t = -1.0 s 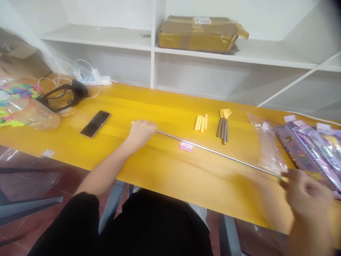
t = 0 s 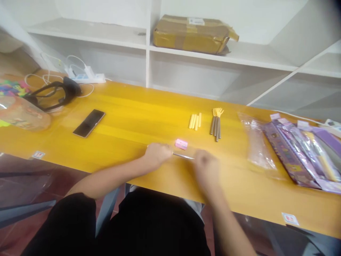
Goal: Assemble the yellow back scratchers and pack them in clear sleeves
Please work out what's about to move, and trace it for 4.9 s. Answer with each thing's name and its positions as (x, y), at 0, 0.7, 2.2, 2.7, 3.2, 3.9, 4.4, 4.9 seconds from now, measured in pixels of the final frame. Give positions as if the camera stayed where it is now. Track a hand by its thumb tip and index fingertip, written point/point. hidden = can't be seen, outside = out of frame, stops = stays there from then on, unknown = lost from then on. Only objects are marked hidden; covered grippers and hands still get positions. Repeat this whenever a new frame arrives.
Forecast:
yellow-handled telescopic back scratcher: (177, 154) (168, 151) (239, 181) (229, 165) (165, 146) (164, 147) (164, 142) (164, 140)
clear plastic sleeve: (256, 141) (256, 141) (256, 141) (256, 141) (256, 141) (256, 141) (258, 133) hidden
left hand: (159, 149)/(161, 150) (158, 147)/(158, 150) (154, 134)/(154, 138) (149, 133)/(149, 137) (153, 142)/(154, 145) (155, 143)/(154, 147) (159, 144)/(158, 147) (160, 144)/(158, 146)

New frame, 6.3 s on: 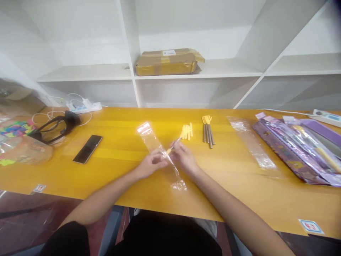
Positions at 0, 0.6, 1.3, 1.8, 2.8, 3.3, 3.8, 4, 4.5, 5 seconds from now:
yellow-handled telescopic back scratcher: (172, 147) (178, 157) (178, 156) (174, 156) (157, 149) (152, 143) (149, 147) stops
clear plastic sleeve: (161, 154) (128, 137) (135, 138) (144, 141) (146, 145) (143, 140) (146, 144) stops
left hand: (168, 163)/(165, 165) (138, 136)/(140, 139) (142, 137)/(144, 141) (160, 151)/(157, 148) (161, 152)/(160, 152) (150, 141)/(148, 143) (160, 151)/(159, 154) (159, 150)/(158, 152) (159, 150)/(156, 150) (161, 152)/(160, 152)
right hand: (176, 143)/(173, 148) (176, 155)/(173, 162) (176, 155)/(173, 164) (173, 157)/(169, 156) (173, 155)/(173, 149) (177, 152)/(176, 154) (172, 157)/(174, 153) (171, 158)/(173, 159) (174, 157)/(172, 161) (171, 159)/(178, 159)

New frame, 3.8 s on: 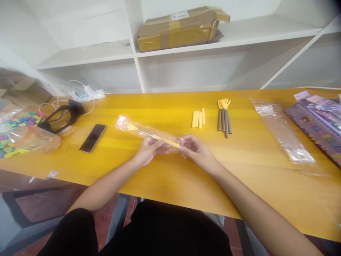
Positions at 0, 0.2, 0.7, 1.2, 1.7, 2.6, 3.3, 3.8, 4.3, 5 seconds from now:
yellow-handled telescopic back scratcher: (153, 136) (152, 136) (152, 135) (154, 136) (155, 135) (158, 132) (161, 131) (157, 150) (167, 175) (172, 200)
clear plastic sleeve: (149, 133) (148, 133) (149, 132) (151, 133) (152, 131) (156, 126) (158, 124) (153, 144) (168, 169) (174, 200)
left hand: (165, 140)/(165, 144) (164, 140)/(164, 141) (164, 139)/(161, 140) (166, 142)/(166, 142) (170, 146)/(169, 144) (177, 160)/(176, 156) (175, 165)/(174, 155) (146, 123)/(146, 124) (166, 141)/(164, 136) (176, 157)/(175, 158)
right hand: (179, 147)/(182, 143) (178, 148)/(180, 149) (181, 147)/(179, 152) (177, 150)/(186, 149) (175, 150)/(179, 155) (172, 157)/(176, 160) (175, 154)/(174, 167) (169, 170)/(173, 176) (187, 148)/(190, 145) (192, 141)/(195, 142)

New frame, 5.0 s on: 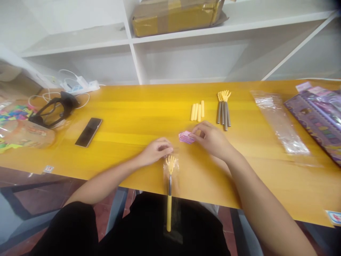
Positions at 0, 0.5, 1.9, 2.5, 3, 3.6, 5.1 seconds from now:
pink label card: hidden (183, 144) (181, 133) (175, 138) (172, 147) (170, 149) (166, 148)
left hand: (174, 150)/(173, 152) (172, 145)/(169, 148) (175, 150)/(177, 144) (170, 140)/(177, 145) (170, 140)/(175, 144) (168, 139)/(172, 142) (164, 136)/(169, 139)
right hand: (190, 134)/(193, 135) (187, 143)/(191, 143) (183, 136)/(182, 136) (180, 140)/(181, 137) (178, 145)/(174, 143) (178, 148)/(170, 145) (177, 146)/(170, 145)

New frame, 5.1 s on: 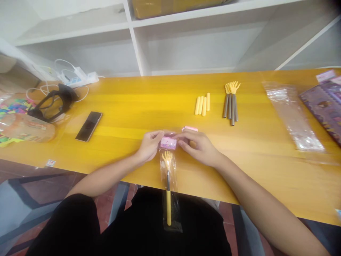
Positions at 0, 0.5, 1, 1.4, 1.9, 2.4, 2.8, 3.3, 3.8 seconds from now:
yellow-handled telescopic back scratcher: (168, 188) (157, 184) (156, 185) (157, 185) (170, 183) (171, 186) (170, 185) (171, 187) (170, 191)
clear plastic sleeve: (169, 183) (159, 179) (158, 179) (159, 180) (172, 180) (172, 181) (171, 182) (171, 184) (171, 187)
pink label card: (168, 143) (167, 141) (164, 143) (167, 145) (177, 138) (173, 141) (175, 140) (176, 142) (177, 146)
left hand: (166, 131)/(171, 134) (166, 129)/(169, 132) (166, 129)/(165, 134) (168, 131)/(170, 134) (181, 152)/(182, 149) (174, 139)/(179, 141) (177, 142)/(182, 139) (176, 144)/(179, 146) (176, 148)/(180, 151)
right hand: (180, 141)/(173, 140) (177, 141)/(172, 136) (175, 144)/(168, 140) (175, 139)/(176, 135) (184, 133)/(182, 133) (181, 143)/(176, 142) (179, 141)/(179, 134) (176, 143)/(171, 132) (181, 147)/(174, 140)

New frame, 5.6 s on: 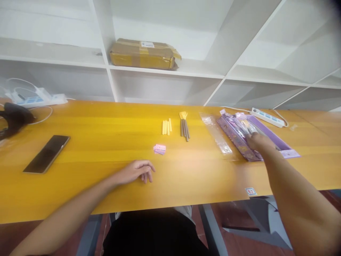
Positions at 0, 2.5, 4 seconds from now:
yellow-handled telescopic back scratcher: (250, 130) (254, 137) (254, 137)
clear plastic sleeve: (249, 129) (253, 135) (253, 135)
metal rod with yellow claw: (187, 126) hidden (177, 137)
yellow handle grip: (170, 125) (170, 125) (141, 155)
left hand: (152, 168)/(154, 173) (152, 171)/(152, 174) (146, 154)/(145, 160)

